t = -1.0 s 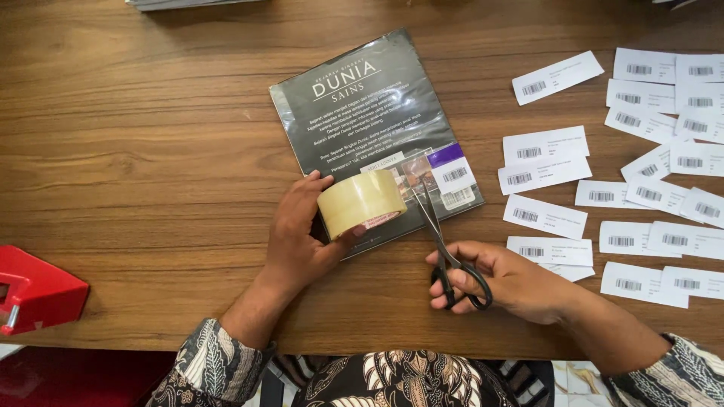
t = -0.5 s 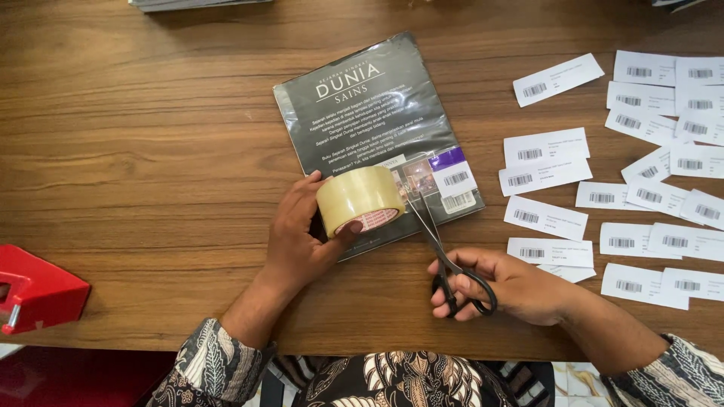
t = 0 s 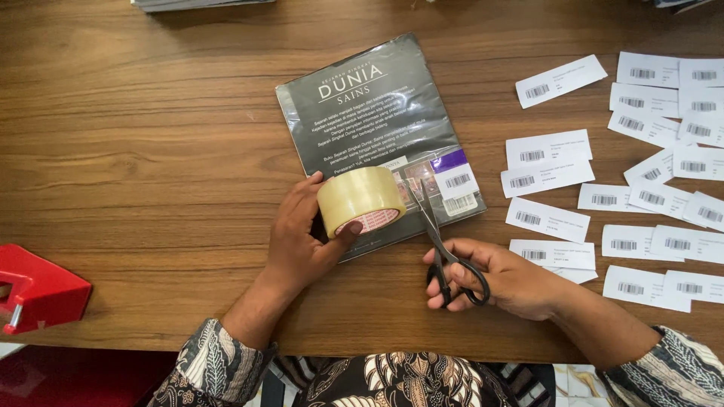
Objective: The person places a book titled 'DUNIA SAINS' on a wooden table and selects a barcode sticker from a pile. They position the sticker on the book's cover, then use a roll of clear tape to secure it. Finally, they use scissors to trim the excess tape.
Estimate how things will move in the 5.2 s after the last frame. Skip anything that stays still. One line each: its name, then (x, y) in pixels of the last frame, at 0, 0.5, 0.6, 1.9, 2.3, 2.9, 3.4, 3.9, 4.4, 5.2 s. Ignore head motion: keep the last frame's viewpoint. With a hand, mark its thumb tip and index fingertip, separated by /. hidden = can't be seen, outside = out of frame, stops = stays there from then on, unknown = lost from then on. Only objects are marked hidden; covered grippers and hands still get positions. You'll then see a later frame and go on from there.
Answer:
roll of clear tape: (361, 201) (361, 202) (361, 202) (360, 201) (360, 201) (342, 207) (333, 192) (347, 142) (350, 145) (387, 175)
black-handled scissors: (440, 245) (439, 247) (439, 247) (438, 245) (435, 243) (439, 262) (441, 113) (422, 89) stops
left hand: (362, 228)/(337, 193) (360, 225)/(338, 194) (358, 224)/(337, 193) (352, 219)/(338, 196) (353, 221)/(337, 197) (326, 218)/(320, 203) (305, 213)/(316, 202) (322, 152)/(348, 164) (323, 151)/(347, 163) (367, 174)/(370, 184)
right hand: (449, 266)/(424, 263) (444, 271)/(431, 271) (444, 269)/(432, 271) (449, 258)/(421, 256) (441, 257)/(421, 257) (458, 268)/(420, 280) (452, 168)/(470, 95) (395, 253)/(435, 176) (403, 243)/(399, 198) (437, 221)/(455, 144)

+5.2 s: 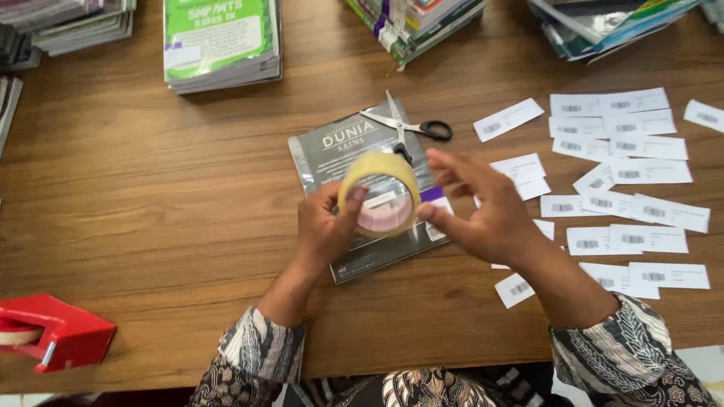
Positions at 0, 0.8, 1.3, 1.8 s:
roll of clear tape: (379, 194) (474, 73) stops
black-handled scissors: (404, 129) (404, 129) (394, 136) (408, 149)
left hand: (361, 190)/(365, 201) (424, 172)/(407, 150) (404, 168)/(387, 143) (378, 217)/(354, 168)
right hand: (418, 217)/(427, 159) (489, 57)/(496, 75) (438, 134)/(440, 103) (404, 171)/(402, 148)

